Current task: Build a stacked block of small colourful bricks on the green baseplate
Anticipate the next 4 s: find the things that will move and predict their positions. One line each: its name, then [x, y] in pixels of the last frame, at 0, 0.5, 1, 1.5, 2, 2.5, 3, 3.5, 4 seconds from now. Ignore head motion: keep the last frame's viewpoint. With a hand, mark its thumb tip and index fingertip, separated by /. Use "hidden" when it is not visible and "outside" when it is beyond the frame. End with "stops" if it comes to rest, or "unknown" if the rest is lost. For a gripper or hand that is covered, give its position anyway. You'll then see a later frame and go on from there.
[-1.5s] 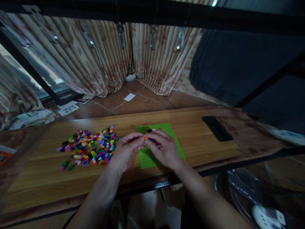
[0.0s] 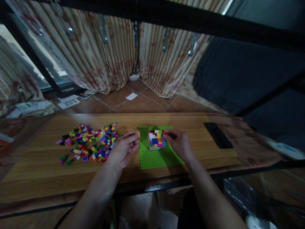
small yellow brick: [139, 134] [138, 133] [139, 134] [140, 134] [147, 134] [156, 132] stops
left hand: [138, 137]/[137, 133] [139, 136]/[138, 133] [140, 137]/[138, 134] [143, 136]/[140, 134] [150, 136]/[148, 132] [151, 138]/[152, 134] [154, 144]/[156, 134] stops
right hand: [164, 135]/[163, 133] [166, 132]/[163, 133] [163, 131]/[162, 132] [162, 131]/[161, 133] [164, 130]/[161, 128] [156, 135]/[153, 132] [158, 135]/[155, 132] [159, 131]/[157, 128] [157, 131]/[156, 129]

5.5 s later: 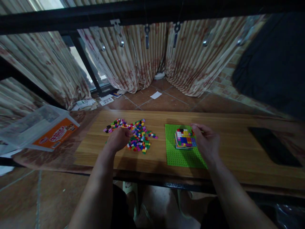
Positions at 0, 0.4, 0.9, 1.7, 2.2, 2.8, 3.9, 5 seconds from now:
small green brick: hidden hidden [157, 129] [181, 136] [182, 133] stops
left hand: [128, 138]/[131, 137] [130, 139]/[132, 141] [158, 131]/[157, 129] [182, 135]/[183, 132] [177, 136]/[180, 133] [178, 136]/[183, 133] [174, 137]/[178, 133] [133, 129]/[138, 128]
right hand: [193, 126]/[190, 126] [192, 125]/[189, 126] [181, 132]/[179, 126] [187, 130]/[184, 131] [181, 131]/[180, 132] [187, 128]/[185, 126] [185, 127]/[183, 127] [190, 126]/[188, 126]

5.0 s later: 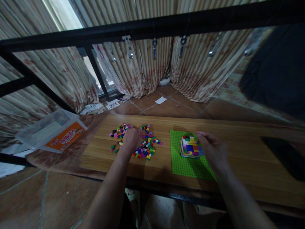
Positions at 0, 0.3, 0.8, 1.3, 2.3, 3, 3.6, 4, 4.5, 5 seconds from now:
small lilac brick: hidden hidden hidden hidden hidden [149, 135] [184, 139] [190, 138] [189, 139] [192, 138]
left hand: [138, 134]/[143, 133] [149, 129]/[148, 129] [149, 131]/[148, 131] [147, 133]/[150, 134] [150, 138]/[151, 139] [151, 138]/[151, 138] [185, 141]/[187, 140] [184, 140]/[186, 139] [186, 142]/[188, 144] [186, 141]/[187, 144]
right hand: [196, 134]/[195, 134] [198, 134]/[195, 135] [200, 133]/[196, 134] [199, 133]/[196, 134] [198, 133]/[196, 134] [201, 133]/[196, 133] [190, 141]/[188, 137] [194, 140]/[191, 139] [190, 141]/[189, 139] [192, 139]/[192, 136]

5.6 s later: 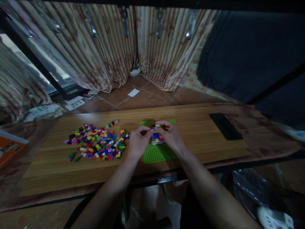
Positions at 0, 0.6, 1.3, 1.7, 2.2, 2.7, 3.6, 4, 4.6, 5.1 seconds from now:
small yellow brick: hidden hidden hidden hidden [142, 129] [149, 128] [151, 128] [151, 128] hidden hidden
left hand: [153, 130]/[152, 132] [136, 126]/[138, 127] [116, 134]/[120, 129] [121, 134]/[124, 131] [142, 131]/[142, 130] [149, 131]/[151, 129] [150, 131]/[152, 128] [154, 131]/[153, 129] [152, 127]/[152, 128] [153, 128]/[152, 128]
right hand: [156, 127]/[155, 124] [162, 122]/[160, 121] [162, 123]/[160, 124] [161, 123]/[159, 125] [162, 122]/[159, 124] [162, 123]/[160, 124] [163, 123]/[159, 124] [162, 124]/[159, 124] stops

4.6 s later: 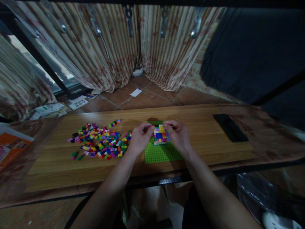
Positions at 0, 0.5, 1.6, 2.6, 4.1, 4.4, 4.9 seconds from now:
left hand: [154, 127]/[154, 128] [155, 128]/[154, 128] [98, 149]/[100, 150] [98, 150]/[95, 153] [154, 134]/[154, 133] [156, 134]/[155, 134] [157, 132]/[155, 134]
right hand: [165, 124]/[162, 124] [163, 125]/[160, 125] [168, 122]/[166, 123] [169, 119]/[166, 120] [156, 135]/[153, 132] [158, 132]/[158, 130] [158, 132]/[156, 133]

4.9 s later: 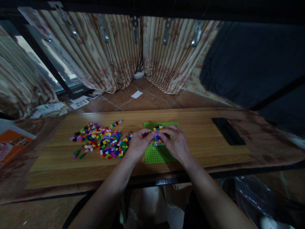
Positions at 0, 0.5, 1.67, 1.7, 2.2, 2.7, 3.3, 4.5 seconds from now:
small white brick: hidden hidden hidden hidden hidden hidden [109, 152] [141, 134]
left hand: [157, 133]/[156, 135] [159, 132]/[155, 133] [126, 124]/[126, 125] [122, 124]/[122, 125] [80, 153]/[83, 151] [99, 158]/[102, 154] [107, 153]/[106, 154] [142, 137]/[142, 138]
right hand: [158, 133]/[157, 134] [158, 134]/[156, 134] [168, 124]/[167, 125] [168, 124]/[166, 125] [162, 127]/[161, 127] [156, 128]/[155, 128] [155, 129]/[154, 129] [160, 126]/[158, 125]

